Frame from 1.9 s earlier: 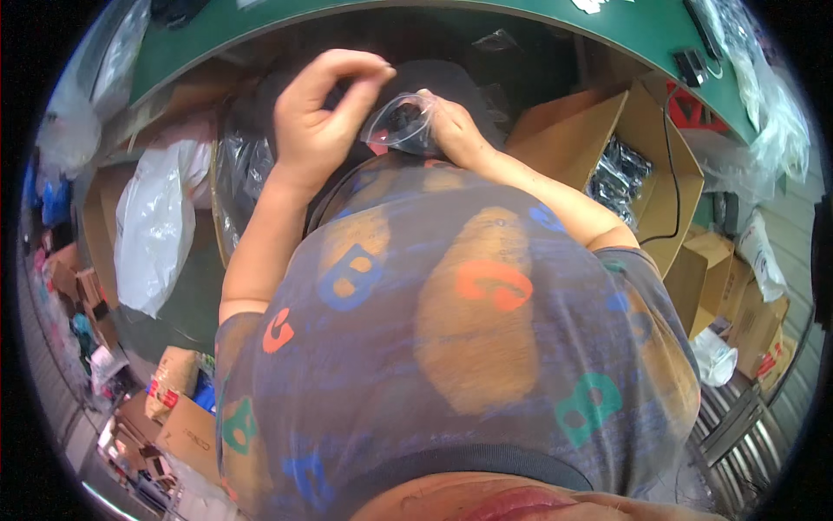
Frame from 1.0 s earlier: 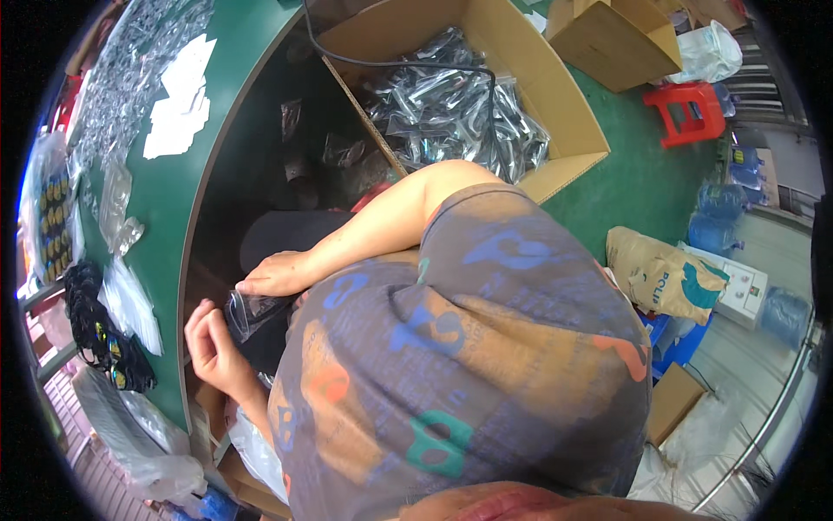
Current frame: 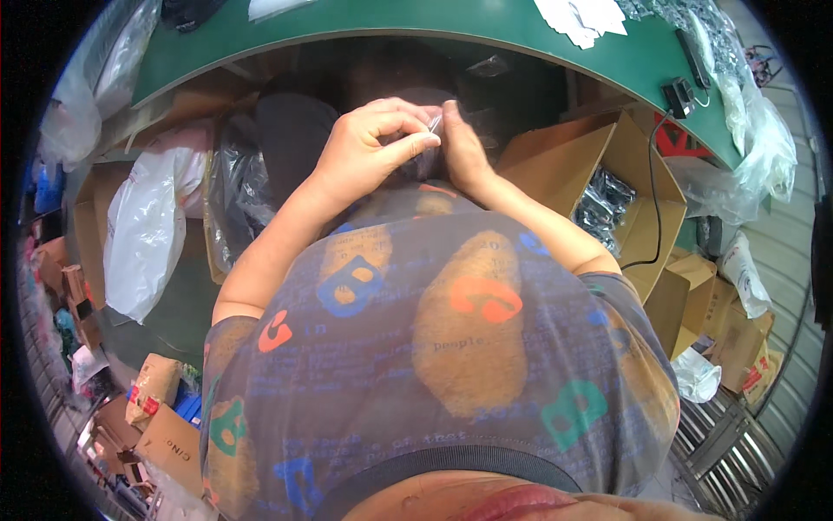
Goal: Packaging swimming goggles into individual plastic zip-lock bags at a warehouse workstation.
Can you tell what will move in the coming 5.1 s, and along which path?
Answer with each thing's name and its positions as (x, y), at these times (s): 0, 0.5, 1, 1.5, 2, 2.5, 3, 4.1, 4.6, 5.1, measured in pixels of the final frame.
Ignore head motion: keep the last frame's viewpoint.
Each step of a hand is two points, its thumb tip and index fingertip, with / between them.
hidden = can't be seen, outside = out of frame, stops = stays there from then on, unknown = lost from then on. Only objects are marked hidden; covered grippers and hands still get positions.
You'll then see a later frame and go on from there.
left hand: (428, 143)/(427, 140) (429, 144)/(429, 135) (402, 140)/(404, 135) (401, 126)/(402, 123) (403, 120)/(403, 119) (407, 121)/(408, 116) (408, 122)/(406, 116) (420, 140)/(402, 68) (419, 138)/(404, 66) (424, 137)/(408, 63)
right hand: (450, 102)/(411, 115) (448, 129)/(441, 111) (452, 112)/(450, 116) (465, 115)/(453, 110) (452, 118)/(450, 119) (448, 119)/(443, 119) (438, 120)/(435, 119) (433, 113)/(428, 102) (428, 115)/(423, 105) (419, 118)/(418, 110)

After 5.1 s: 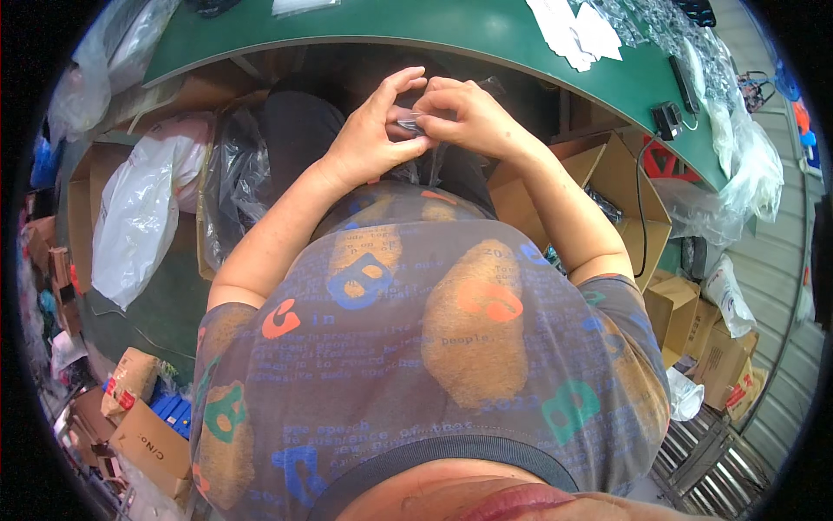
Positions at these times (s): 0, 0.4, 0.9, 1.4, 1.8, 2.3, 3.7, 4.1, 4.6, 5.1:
swimming goggles in a clear zip bag: (416, 146) (419, 154) (417, 159) (407, 148) (412, 158) (701, 217) hidden hidden hidden hidden
left hand: (429, 143)/(421, 72) (428, 147)/(423, 73) (419, 142)/(415, 69) (413, 134)/(413, 99) (405, 140)/(397, 130) outside unknown
right hand: (425, 125)/(425, 118) (417, 128)/(415, 120) (408, 124)/(407, 116) (434, 126)/(430, 117) (442, 140)/(436, 129) (720, 243)/(714, 239) (652, 132)/(651, 120) (621, 116)/(621, 105) outside outside

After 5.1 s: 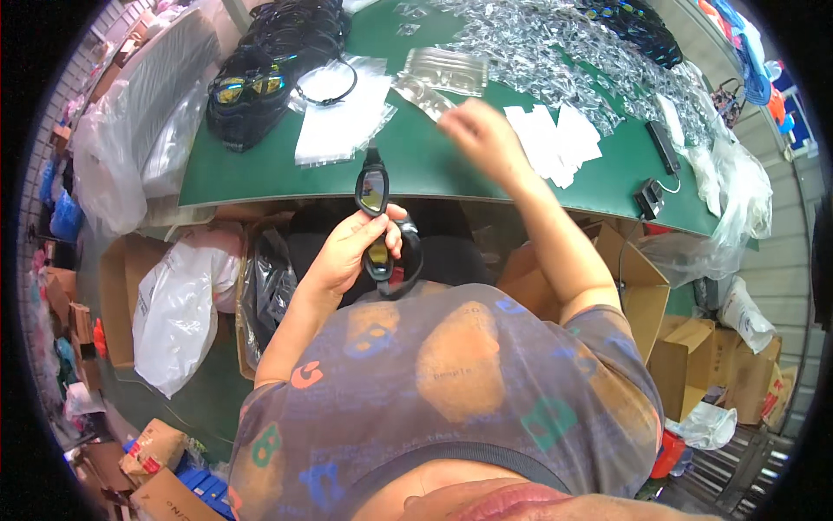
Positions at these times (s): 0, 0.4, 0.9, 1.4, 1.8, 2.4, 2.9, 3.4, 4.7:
black swimming goggles with mirrored lenses: (376, 224) (351, 213) (352, 176) (362, 169) (392, 221) (371, 206) (415, 204) (437, 225) (416, 218)
small clear accessory packet: hidden hidden hidden hidden hidden (525, 70) (410, 224) (437, 240) (406, 233)
white paper insert strip: hidden hidden hidden hidden hidden hidden hidden (574, 170) (425, 204)
left hand: (384, 218)/(402, 217) (356, 205)/(376, 204) (354, 168)/(374, 163) (368, 171)/(375, 148) (395, 218)/(417, 213) (373, 202)/(390, 189) (406, 188)/(430, 190) (444, 239)/(449, 219) (410, 206)/(439, 202)
right hand: (444, 126)/(448, 121) (452, 99)/(463, 98) (443, 113)/(447, 111) (389, 184)/(382, 145) (413, 175)/(402, 159) (510, 80)/(513, 79) (434, 239)/(425, 224) (561, 167)/(574, 157) (429, 262)/(426, 226)

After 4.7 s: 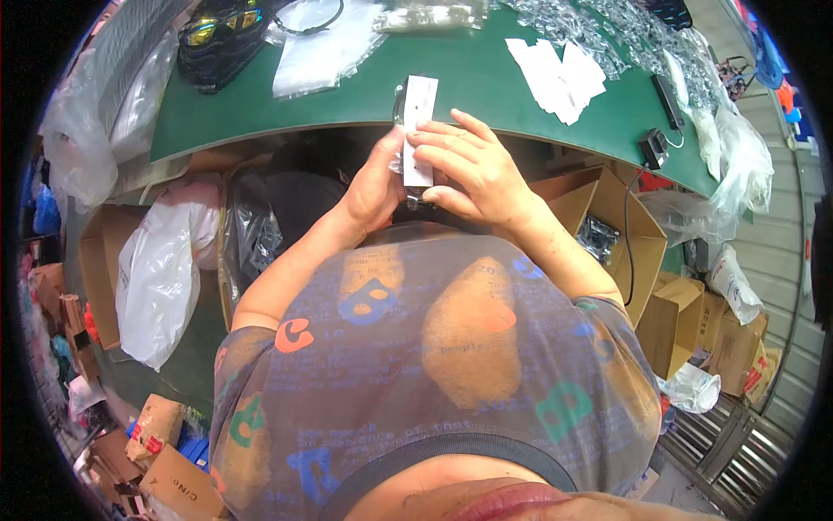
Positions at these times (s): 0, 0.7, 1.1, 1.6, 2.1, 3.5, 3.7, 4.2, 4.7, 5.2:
black swimming goggles with mirrored lenses: (409, 146) (422, 151) (416, 148) (411, 136) (364, 117) (385, 167) (373, 199) (374, 203) (373, 219) (413, 156)
white paper insert strip: (419, 130) (431, 138) (419, 134) (407, 125) (365, 106) (385, 153) (361, 203) (370, 189) hidden hidden
left hand: (402, 132)/(434, 129) (421, 154)/(440, 138) (419, 145)/(433, 130) (405, 131)/(436, 117) (365, 112)/(378, 102) (383, 158)/(413, 157) (369, 166)/(410, 180) (376, 185)/(407, 186) (377, 190)/(403, 217) (304, 98)/(299, 76)
right hand: (424, 193)/(420, 153) (432, 190)/(422, 146) (422, 189)/(415, 146) (468, 114)/(445, 105) (490, 93)/(450, 63) (389, 89)/(377, 79) (404, 166)/(372, 152) (408, 168)/(375, 148) (409, 214)/(380, 190) (415, 195)/(414, 170)

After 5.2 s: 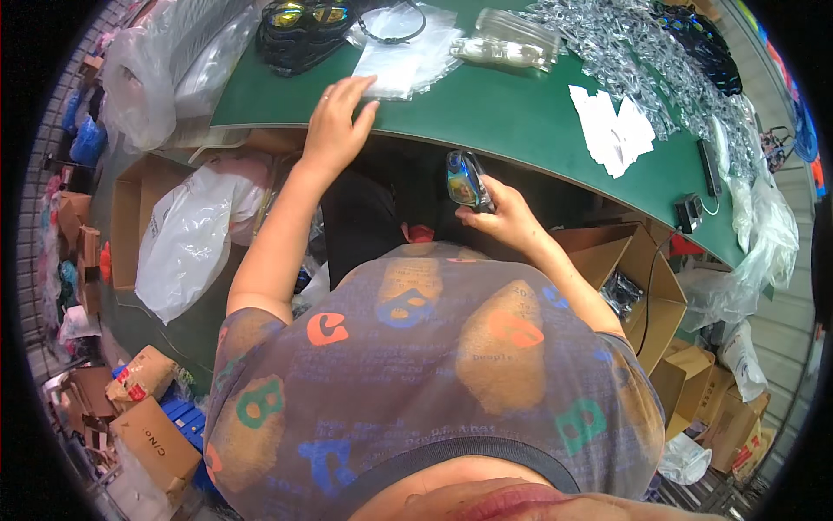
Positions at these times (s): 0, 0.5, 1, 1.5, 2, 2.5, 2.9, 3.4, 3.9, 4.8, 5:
black swimming goggles with mirrored lenses: (467, 181) (476, 186) (471, 195) (467, 196) (493, 185) (492, 183) (467, 169) (456, 180) (470, 170) (482, 175) (469, 180)
clear plastic zip bag: hidden hidden hidden (401, 66) (454, 97) (435, 209) (439, 194) (441, 211) (442, 184) (446, 183) (442, 191)
left hand: (376, 104)/(375, 82) (371, 91)/(370, 72) (380, 80)/(381, 69) (393, 67)/(391, 61) (430, 118)/(436, 106) (415, 184)/(418, 194) (440, 209)/(437, 200) (441, 215)/(445, 211) (437, 204)/(438, 199) (436, 195)/(427, 191) (429, 183)/(430, 182)
right hand: (462, 218)/(465, 195) (465, 222)/(473, 200) (464, 228)/(471, 207) (459, 231)/(466, 202) (474, 220)/(480, 197) (471, 223)/(477, 202) (451, 207)/(454, 186) (453, 212)/(456, 186) (453, 202)/(455, 185) (466, 200)/(471, 183) (456, 209)/(464, 189)

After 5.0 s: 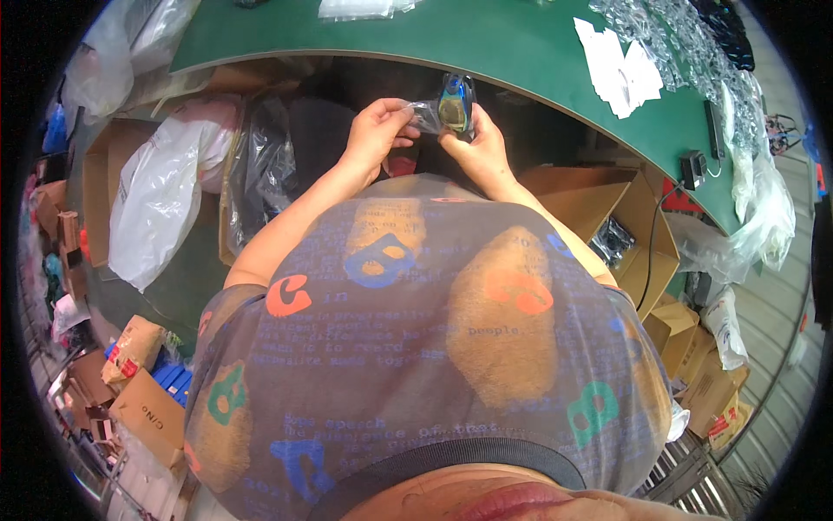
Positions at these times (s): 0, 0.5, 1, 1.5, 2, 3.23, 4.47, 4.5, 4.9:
black swimming goggles with mirrored lenses: (456, 106) (441, 136) (441, 135) (426, 128) (416, 134) (433, 134) (434, 131) (435, 132) (438, 175)
clear plastic zip bag: (424, 117) (421, 130) (404, 94) (409, 101) (401, 108) (429, 120) (434, 131) (435, 132) (441, 175)
left hand: (410, 109)/(411, 108) (413, 115)/(416, 105) (423, 130)/(421, 126) (416, 142)/(413, 138) (417, 123)/(430, 122) (414, 133)/(416, 127) (433, 138)/(423, 134) (431, 139)/(422, 135) (422, 190)/(406, 175)
right hand: (441, 136)/(450, 115) (448, 164)/(455, 134) (437, 122)/(427, 135) (426, 146)/(422, 130) (428, 159)/(417, 147) (445, 140)/(436, 128) (456, 137)/(457, 127) (454, 144)/(454, 133) (452, 126)/(433, 123)

